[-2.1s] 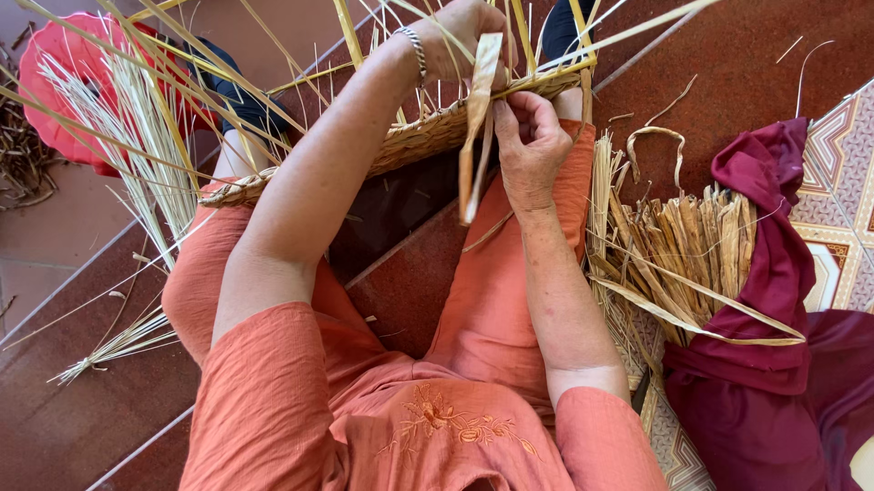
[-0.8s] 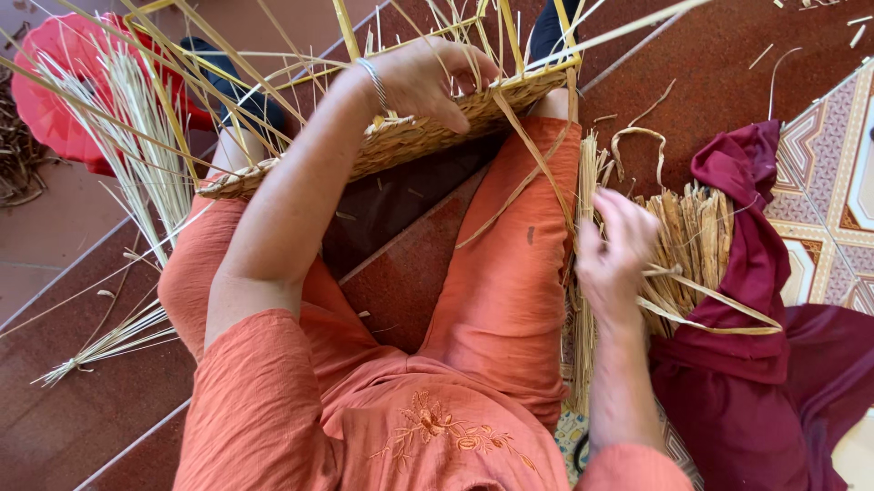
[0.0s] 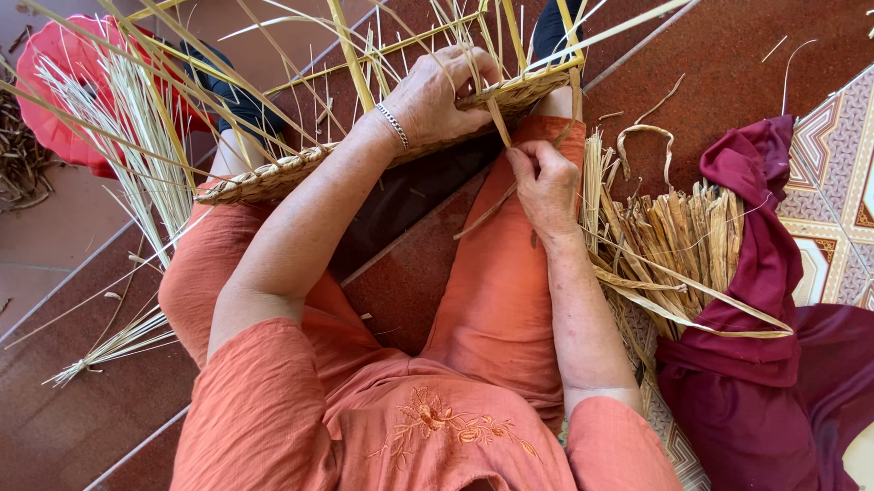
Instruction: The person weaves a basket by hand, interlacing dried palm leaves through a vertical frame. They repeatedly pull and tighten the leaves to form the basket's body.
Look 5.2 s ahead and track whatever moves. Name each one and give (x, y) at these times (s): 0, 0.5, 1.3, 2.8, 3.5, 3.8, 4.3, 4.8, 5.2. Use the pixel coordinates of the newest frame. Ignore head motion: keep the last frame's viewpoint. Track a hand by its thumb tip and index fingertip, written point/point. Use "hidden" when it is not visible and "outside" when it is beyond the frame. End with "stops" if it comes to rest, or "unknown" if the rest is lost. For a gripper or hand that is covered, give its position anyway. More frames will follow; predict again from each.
long dried palm leaf strip: (507, 139) (563, 181) (641, 222) (464, 80) (468, 97) (564, 165) (611, 209) (600, 214) (528, 140)
left hand: (486, 109)/(483, 84) (490, 102)/(488, 91) (496, 44)/(493, 32) (500, 88)/(501, 60) (504, 65)/(507, 63) (511, 71)/(514, 71) (504, 93)/(504, 82) (511, 52)/(499, 76) (511, 49)/(508, 68)
right hand: (513, 149)/(518, 154) (584, 194)/(582, 190) outside/(818, 304) (510, 93)/(523, 97) (508, 105)/(511, 111) (620, 238)/(619, 240) (699, 304)/(716, 287) (511, 110)/(531, 120) (526, 148)/(535, 156)

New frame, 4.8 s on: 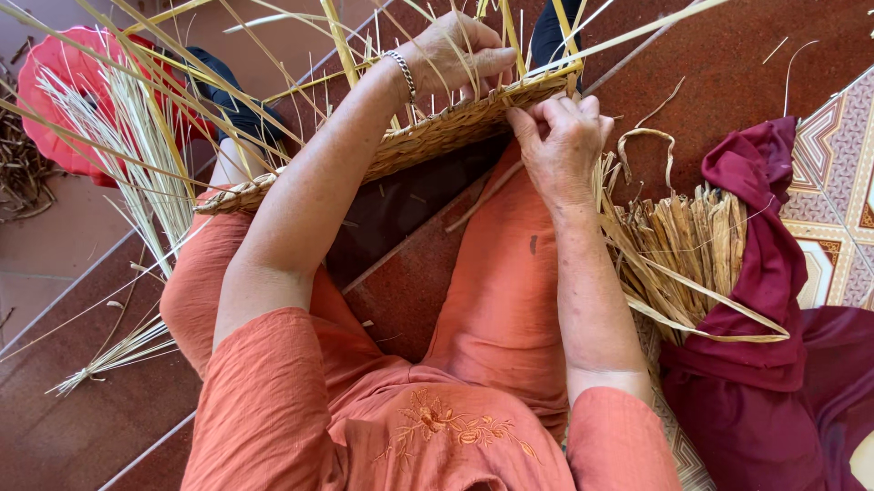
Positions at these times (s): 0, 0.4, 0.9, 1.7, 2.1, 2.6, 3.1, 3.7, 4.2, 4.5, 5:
long dried palm leaf strip: (601, 218) (527, 145) (663, 214) (542, 162) (498, 120) (476, 111) (476, 112) (607, 220) (605, 230) (549, 116) (601, 172)
left hand: (509, 58)/(498, 81) (509, 54)/(506, 73) outside/(509, 5) (513, 79)/(519, 65) (510, 17)/(516, 32) (506, 89)/(508, 72) (503, 89)/(506, 67) (501, 76)/(513, 64) (496, 102)/(502, 79) (493, 109)/(496, 81) (497, 94)/(501, 92)
right hand: (510, 114)/(530, 125) (525, 152)/(535, 160) (716, 314)/(741, 260) (542, 105)/(533, 135) (521, 103)/(522, 102) (509, 97)/(521, 100) (509, 99)/(515, 100) (678, 309)/(680, 321) (541, 133)/(542, 123) (542, 104)/(558, 118) (633, 190)/(625, 185)

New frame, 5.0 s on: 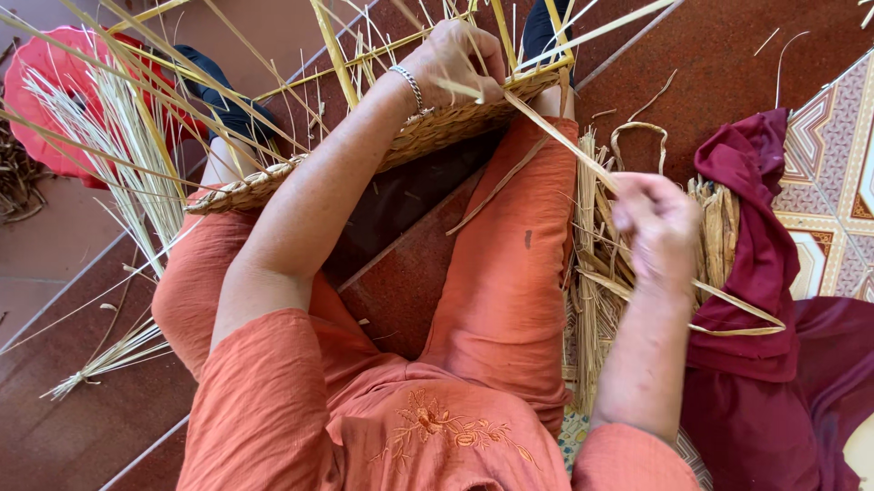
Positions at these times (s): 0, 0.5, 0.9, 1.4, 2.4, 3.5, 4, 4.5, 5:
long dried palm leaf strip: (594, 166) (652, 166) (520, 173) (507, 85) (474, 107) (536, 110) (532, 114) (590, 194) (687, 210)
left hand: (489, 90)/(493, 87) (494, 20)/(508, 27) (488, 68)/(500, 9) (511, 42)/(508, 18) (517, 72)/(530, 53) (513, 78)/(511, 66) (519, 56)/(514, 65) (502, 44)/(515, 56) (518, 48)/(511, 47)
right hand: (626, 184)/(618, 179) (843, 268)/(792, 256) (526, 129)/(519, 156) (527, 93)/(537, 92) (512, 91)/(521, 95) (546, 122)/(546, 114) (533, 113)/(548, 118) (610, 219)/(599, 205) (775, 278)/(727, 247)

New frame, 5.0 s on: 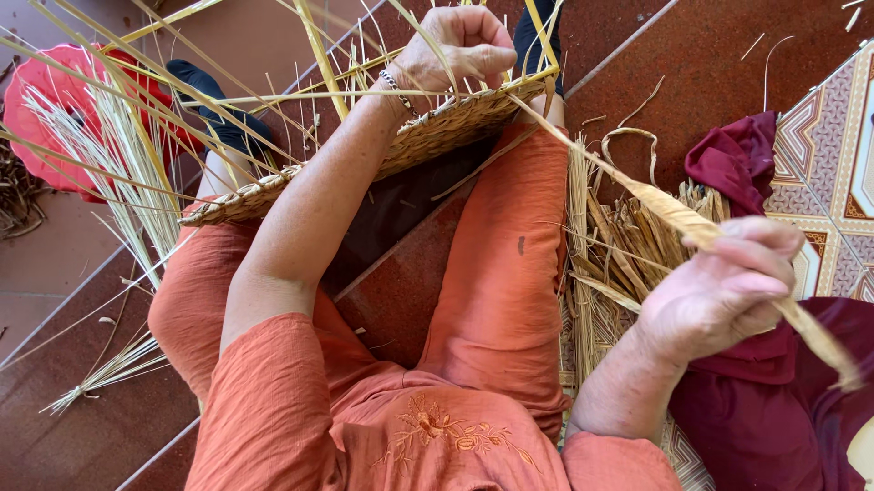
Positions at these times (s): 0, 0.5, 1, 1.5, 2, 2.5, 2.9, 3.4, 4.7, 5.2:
long dried palm leaf strip: (676, 214) (542, 179) (528, 136) (497, 140) (498, 136) (483, 140) (475, 147) (566, 225) (527, 150) (551, 191)
left hand: (507, 58)/(500, 57) (505, 77)/(517, 42) (513, 40)/(503, 45) (503, 66)/(505, 58) (509, 69)/(497, 69) (507, 70)/(501, 76) (504, 63)/(508, 61) (488, 85)/(519, 70) (500, 90)/(493, 84) (504, 100)/(498, 85)
right hand: (764, 280)/(717, 250) (528, 93)/(543, 131) (554, 79)/(542, 98) (510, 108)/(516, 106) (504, 101)/(514, 98) (499, 99)/(514, 93) (520, 109)/(521, 114) (596, 290)/(601, 292) (530, 164)/(533, 163) (561, 208)/(562, 205)

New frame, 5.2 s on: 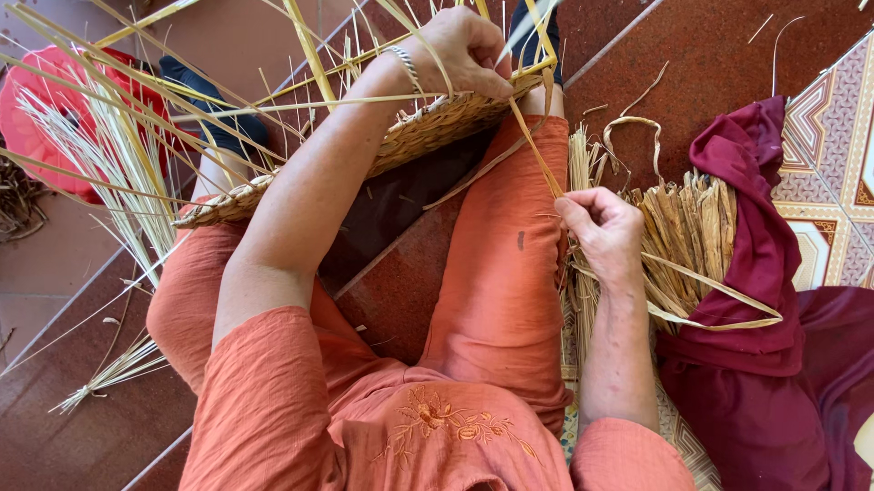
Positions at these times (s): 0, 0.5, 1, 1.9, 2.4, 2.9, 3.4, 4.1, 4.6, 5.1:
long dried palm leaf strip: (552, 184) (582, 208) (652, 186) (680, 153) (683, 183) (591, 227) (543, 149) (501, 99) (497, 106) (494, 108)
left hand: (502, 91)/(495, 76) (496, 78)/(489, 75) (478, 54)/(503, 55) (482, 54)/(497, 54) (483, 54)/(496, 53) (496, 44)/(505, 38) (489, 58)/(513, 51) (502, 54)/(506, 47) (490, 70)/(495, 60) (502, 64)/(498, 68)
right hand: (562, 201)/(563, 198) (605, 231)/(604, 218) (714, 263)/(728, 231) (802, 205)/(780, 194) (791, 213)/(771, 208) (679, 191)/(660, 200) (534, 78)/(529, 97) (503, 116)/(506, 100) (506, 94)/(513, 86) (504, 91)/(511, 83)

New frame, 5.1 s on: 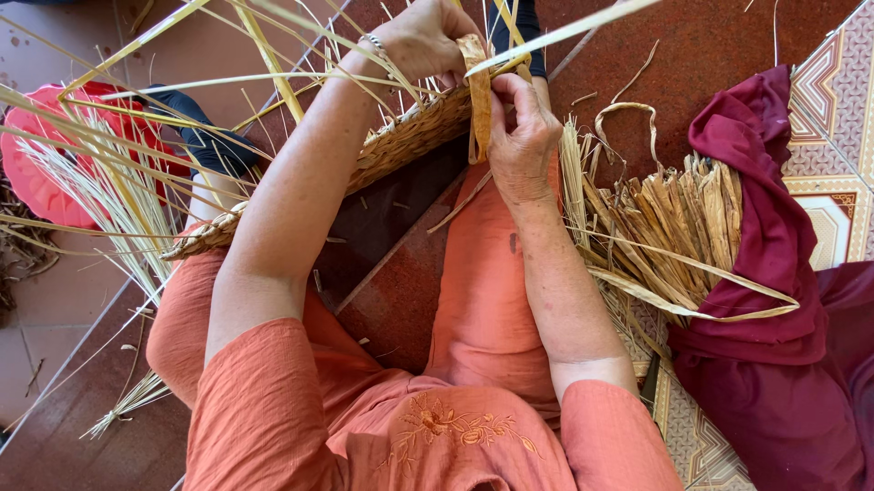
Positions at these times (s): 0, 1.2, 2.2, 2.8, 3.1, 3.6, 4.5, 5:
long dried palm leaf strip: (479, 106) (535, 141) (625, 159) (520, 135) (507, 100) (491, 76) (473, 83) (482, 79)
left hand: (484, 60)/(481, 64) (477, 72)/(473, 58) (483, 84)/(490, 69) (481, 88)/(479, 33) (478, 78)/outside (475, 32)/(481, 24) (496, 68)/(503, 52) (505, 65)/(505, 55)
right hand: (487, 88)/(493, 80) (536, 150)/(542, 130) (648, 196)/(646, 159) (538, 169)/(540, 184) (532, 123)/(526, 144) (550, 71)/(543, 83) (504, 79)/(515, 74) (512, 73)/(514, 79)

